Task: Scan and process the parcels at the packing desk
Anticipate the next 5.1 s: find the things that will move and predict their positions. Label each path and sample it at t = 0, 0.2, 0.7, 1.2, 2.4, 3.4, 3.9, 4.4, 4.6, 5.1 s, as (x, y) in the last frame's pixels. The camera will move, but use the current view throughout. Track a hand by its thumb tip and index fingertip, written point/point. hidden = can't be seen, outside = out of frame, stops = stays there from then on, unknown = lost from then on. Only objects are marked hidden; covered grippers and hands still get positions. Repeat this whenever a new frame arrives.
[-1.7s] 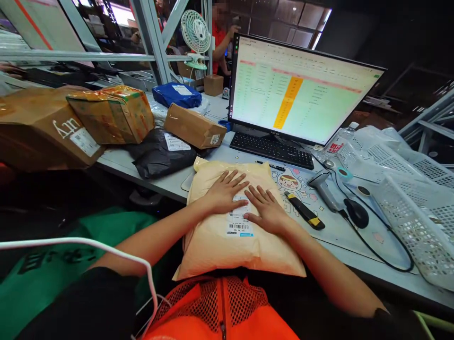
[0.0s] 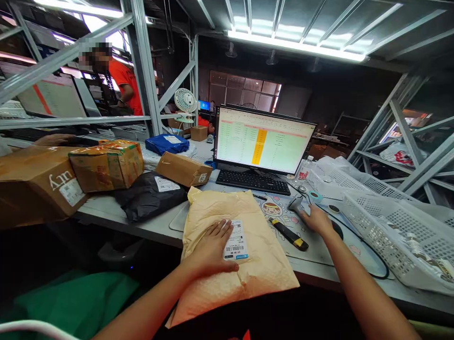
large yellow mailer bag: (233, 250) (232, 250) (230, 247) (231, 250) (232, 250) (230, 250) (231, 220) (230, 307) (254, 281) (275, 292)
gray barcode scanner: (299, 208) (299, 207) (269, 231) (275, 211) hidden (300, 219) stops
black and yellow utility knife: (289, 234) (289, 234) (289, 234) (289, 234) (289, 234) (281, 232) (300, 222) (313, 222) (325, 241) (276, 258)
left hand: (235, 270)/(234, 227) (236, 271)/(233, 228) (240, 271)/(234, 229) (238, 272)/(233, 229) (235, 272)/(232, 230) (258, 279)/(259, 244) (225, 253)/(232, 236) (149, 267)/(153, 243) (194, 251)/(192, 250) (237, 239)/(239, 235)

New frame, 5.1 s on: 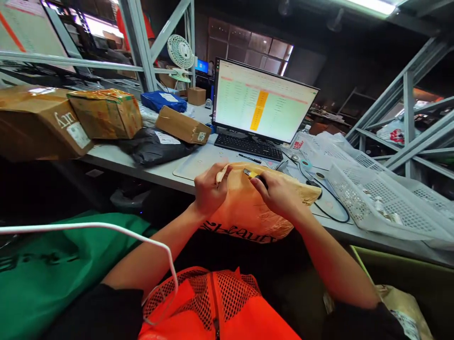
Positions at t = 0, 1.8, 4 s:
large yellow mailer bag: (255, 205) (208, 205) (191, 210)
left hand: (229, 167)/(231, 168) (213, 191)/(217, 187) (243, 247)/(231, 250)
right hand: (248, 179)/(255, 186) (208, 170)/(208, 188) (232, 158)/(230, 158)

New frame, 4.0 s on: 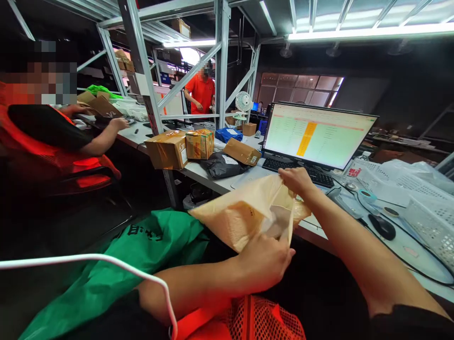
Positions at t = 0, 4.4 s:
white and pale yellow pouch: (277, 225) (277, 194)
left hand: (294, 252)/(281, 254) (304, 194)/(297, 185)
right hand: (283, 176)/(280, 176) (400, 209)/(399, 209)

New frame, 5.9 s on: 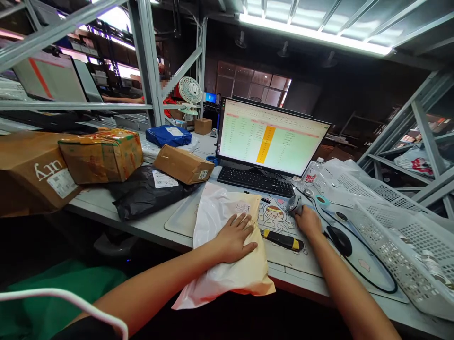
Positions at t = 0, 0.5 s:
gray barcode scanner: (296, 205) (302, 215)
right hand: (296, 213)/(299, 210) (290, 193)/(294, 190)

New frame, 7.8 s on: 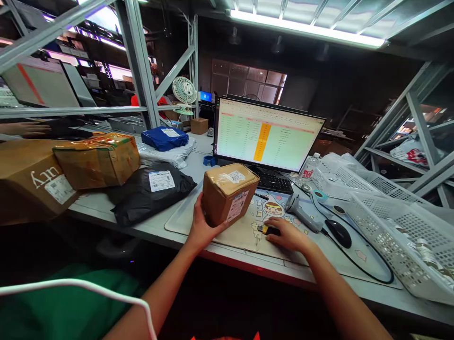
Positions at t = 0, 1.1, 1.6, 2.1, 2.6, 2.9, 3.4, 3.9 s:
black and yellow utility knife: (275, 231) (267, 203) (269, 207) (274, 208) (284, 207) (284, 207) (273, 209) (273, 211)
small brown cardboard box: (230, 194) (221, 202) (222, 201) (220, 203) (244, 208) (241, 209) (225, 204) (228, 205)
left hand: (227, 220)/(201, 191) (208, 213)/(209, 197) (212, 212)/(209, 196) (229, 244)/(198, 217) (223, 211)/(219, 185) (224, 216)/(227, 201) (214, 215)/(213, 198) (214, 217)/(213, 198)
right hand: (265, 231)/(263, 219) (255, 179)/(257, 193) (256, 188)/(258, 201) (265, 182)/(263, 193) (272, 184)/(272, 187) (272, 184)/(271, 185) (258, 191)/(254, 189) (258, 191)/(253, 193)

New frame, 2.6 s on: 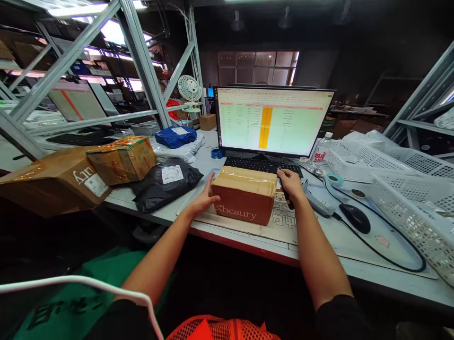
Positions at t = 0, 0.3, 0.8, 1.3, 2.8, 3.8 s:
black and yellow utility knife: (287, 192) (287, 192) (273, 194) (272, 196) (251, 163) (285, 213)
small brown cardboard box: (245, 195) (242, 196) (227, 192) stops
left hand: (220, 197)/(220, 174) (223, 202)/(230, 189) (215, 202)/(216, 187) (215, 203)/(216, 187) (213, 205)/(215, 180) (234, 191)/(231, 189)
right hand: (275, 170)/(276, 174) (274, 170)/(275, 171) (258, 177)/(256, 176) (257, 177)/(254, 180) (242, 181)/(236, 183) (264, 181)/(261, 180)

